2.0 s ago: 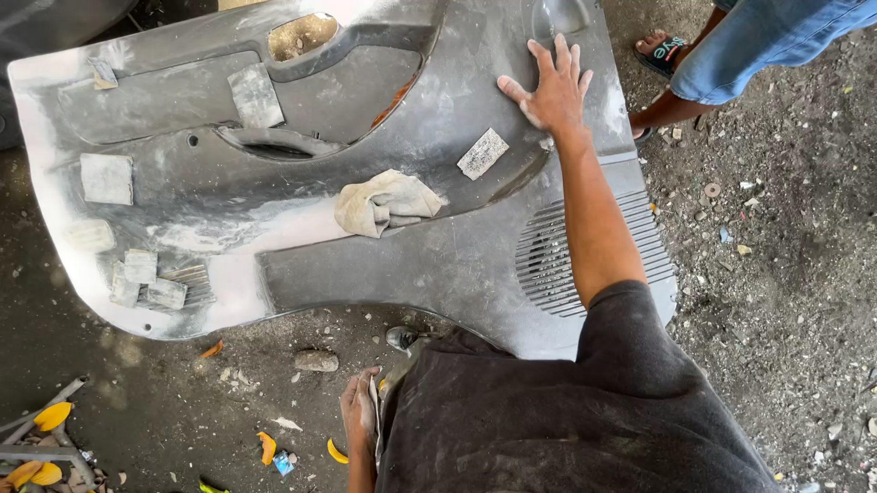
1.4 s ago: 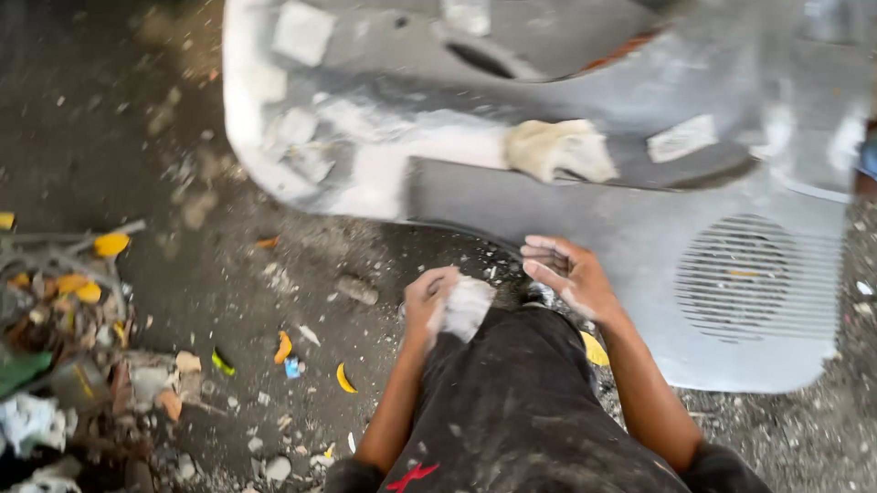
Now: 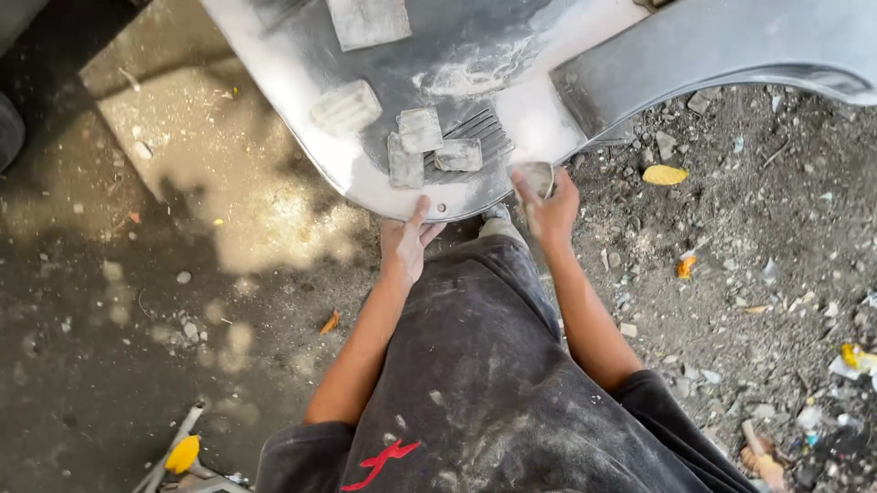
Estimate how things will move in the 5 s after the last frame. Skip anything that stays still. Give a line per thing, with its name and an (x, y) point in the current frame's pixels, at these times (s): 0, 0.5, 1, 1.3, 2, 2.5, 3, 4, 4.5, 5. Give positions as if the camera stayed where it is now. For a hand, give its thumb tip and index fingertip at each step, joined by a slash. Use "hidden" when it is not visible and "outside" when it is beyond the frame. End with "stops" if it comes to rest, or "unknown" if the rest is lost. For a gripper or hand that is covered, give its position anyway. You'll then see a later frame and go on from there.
dusty gray folded sandpaper sheet: (534, 179) (535, 183) (546, 184) (534, 189) (547, 190) (541, 172) (575, 132) (538, 129) (541, 168) (593, 85)
left hand: (425, 194)/(421, 188) (428, 193)/(436, 198) (432, 200)/(438, 202) (434, 205)/(439, 206) (437, 206)/(440, 206) (436, 204)/(438, 201) (432, 206)/(441, 205) (416, 192)/(402, 195) (414, 180)/(400, 185) (422, 223)/(393, 232)
right hand: (516, 175)/(528, 172) (528, 166)/(526, 164) (534, 169)/(531, 180) (518, 181)/(520, 184) (535, 178)/(537, 178) (527, 162)/(553, 169) (559, 119)/(588, 125) (512, 146)/(512, 110) (529, 189)/(526, 154) (617, 59)/(610, 64)

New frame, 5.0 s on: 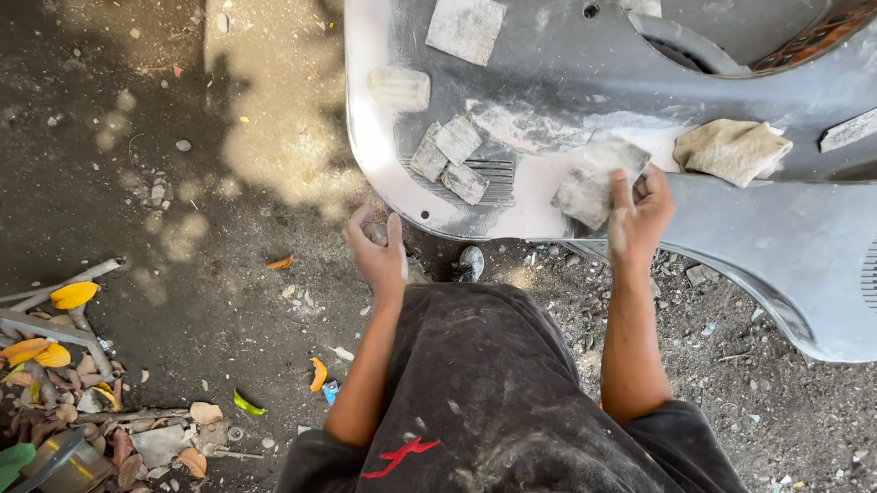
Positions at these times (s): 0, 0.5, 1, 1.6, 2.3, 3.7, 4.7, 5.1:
dusty gray folded sandpaper sheet: (600, 179) (494, 256) (547, 234) (504, 247) (512, 209) (545, 169) (516, 232) (520, 215)
left hand: (397, 216)/(369, 210) (481, 256)/(478, 246) (448, 239)/(444, 227) (428, 210)/(406, 211) (428, 211)/(414, 212) (429, 208)/(413, 206) (426, 213)/(411, 214) (427, 212)/(410, 213)
right hand: (629, 168)/(623, 169) (498, 255)/(503, 238) (555, 245)/(556, 235) (485, 257)/(511, 206) (481, 225)/(515, 182) (542, 165)/(536, 156) (514, 246)/(535, 204) (511, 249)/(533, 207)

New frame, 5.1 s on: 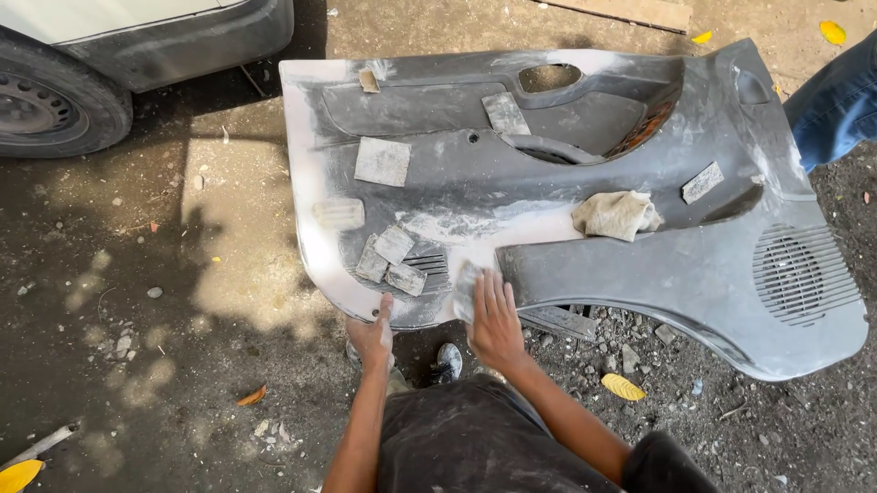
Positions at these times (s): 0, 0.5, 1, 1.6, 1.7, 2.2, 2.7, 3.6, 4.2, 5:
dusty gray folded sandpaper sheet: (473, 290) (467, 274) (472, 296) (469, 325) (463, 289) (462, 286) (537, 234) (567, 251) (543, 290) (435, 248)
left hand: (390, 297)/(377, 301) (390, 301)/(377, 307) (389, 295)/(371, 298) (387, 295)/(366, 297) (388, 296)/(372, 297) (390, 296)/(371, 301) (375, 304)/(351, 304) (435, 267)/(439, 241) (439, 270)/(451, 242) (429, 250)/(438, 246)
right hand: (470, 322)/(482, 281) (466, 303)/(476, 263) (472, 327)/(481, 285) (474, 338)/(480, 294) (464, 312)/(471, 270) (444, 318)/(453, 270) (545, 240)/(537, 230) (580, 255)/(575, 250) (549, 290)/(545, 289) (431, 262)/(446, 254)

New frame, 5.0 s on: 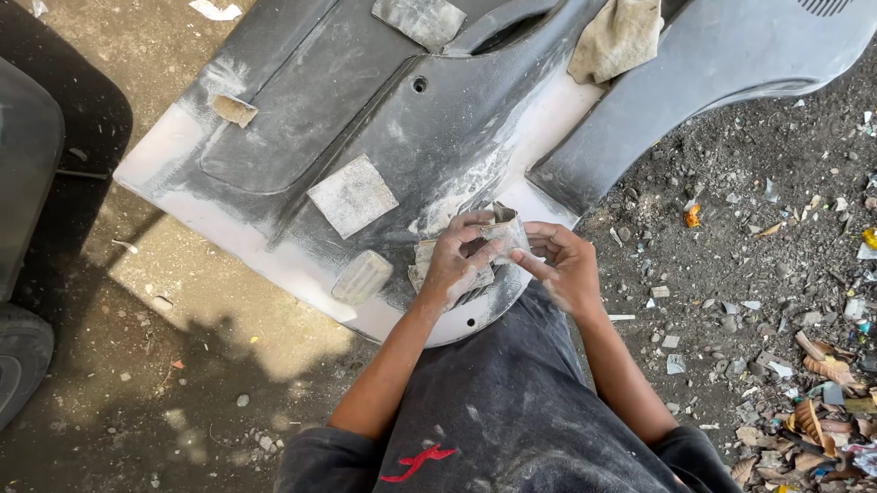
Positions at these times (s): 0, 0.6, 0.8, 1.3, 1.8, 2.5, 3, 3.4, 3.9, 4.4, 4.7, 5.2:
dusty gray folded sandpaper sheet: (502, 236) (492, 238) (468, 210) (484, 188) (488, 178) (512, 161) (504, 168) (517, 151) (518, 153) (513, 156) (505, 166) (521, 229)
left hand: (502, 245)/(500, 229) (499, 235)/(497, 218) (483, 212)/(476, 203) (491, 201)/(480, 180) (498, 186)/(495, 169) (528, 166)/(516, 152) (520, 169)/(510, 158) (531, 154)/(518, 143) (532, 154)/(519, 146) (530, 156)/(518, 152) (520, 167)/(510, 153) (530, 248)/(513, 163)
right hand: (514, 254)/(516, 231) (507, 257)/(512, 234) (587, 146)/(598, 143) (574, 116)/(596, 106) (574, 115)/(596, 104) (567, 124)/(585, 114) stops

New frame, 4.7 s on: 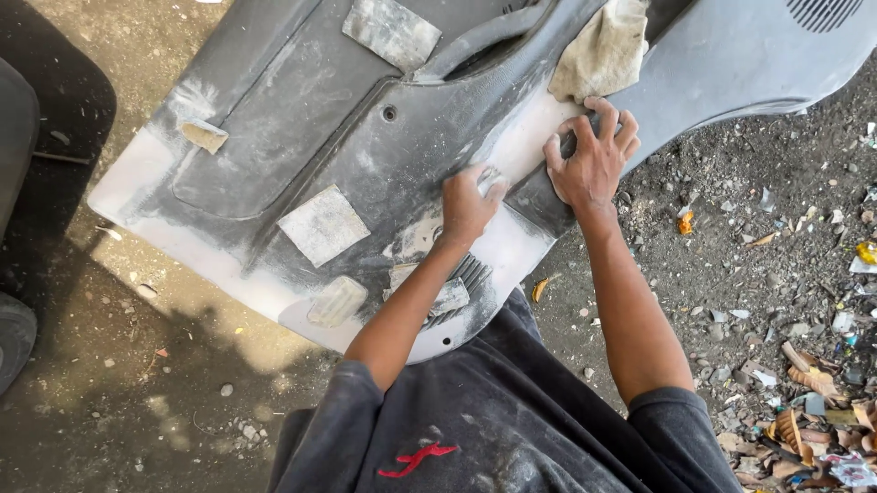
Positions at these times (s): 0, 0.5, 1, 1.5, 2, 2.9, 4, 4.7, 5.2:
dusty gray folded sandpaper sheet: (488, 181) (502, 245) (463, 203) (475, 200) (492, 173) (495, 178) (470, 208) (488, 189) (464, 211)
left hand: (504, 183)/(494, 167) (510, 265)/(498, 176) (473, 204)/(468, 192) (491, 202)/(481, 192) (504, 177)/(496, 180) (505, 178)/(499, 180) (486, 193)/(482, 184) (502, 186)/(498, 183) (490, 197)/(485, 188)

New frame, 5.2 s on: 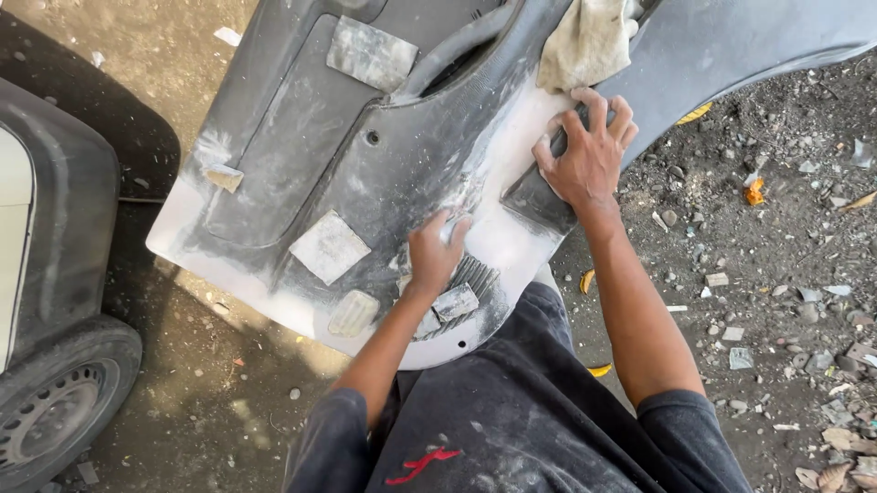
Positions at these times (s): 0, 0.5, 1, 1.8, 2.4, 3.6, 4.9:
dusty gray folded sandpaper sheet: (451, 226) (396, 243) (336, 304) (328, 316) (323, 323) (460, 217) (458, 247)
left hand: (474, 210)/(470, 202) (410, 232)/(405, 221) (347, 290)/(340, 281) (342, 303)/(334, 294) (335, 308)/(327, 300) (472, 221)/(465, 213) (468, 244)/(460, 242)
right hand: (545, 143)/(560, 136) (503, 187)/(520, 169) (439, 277)/(447, 227) (458, 240)/(470, 191) (506, 241)/(472, 211) (530, 159)/(540, 141) (527, 166)/(542, 147)

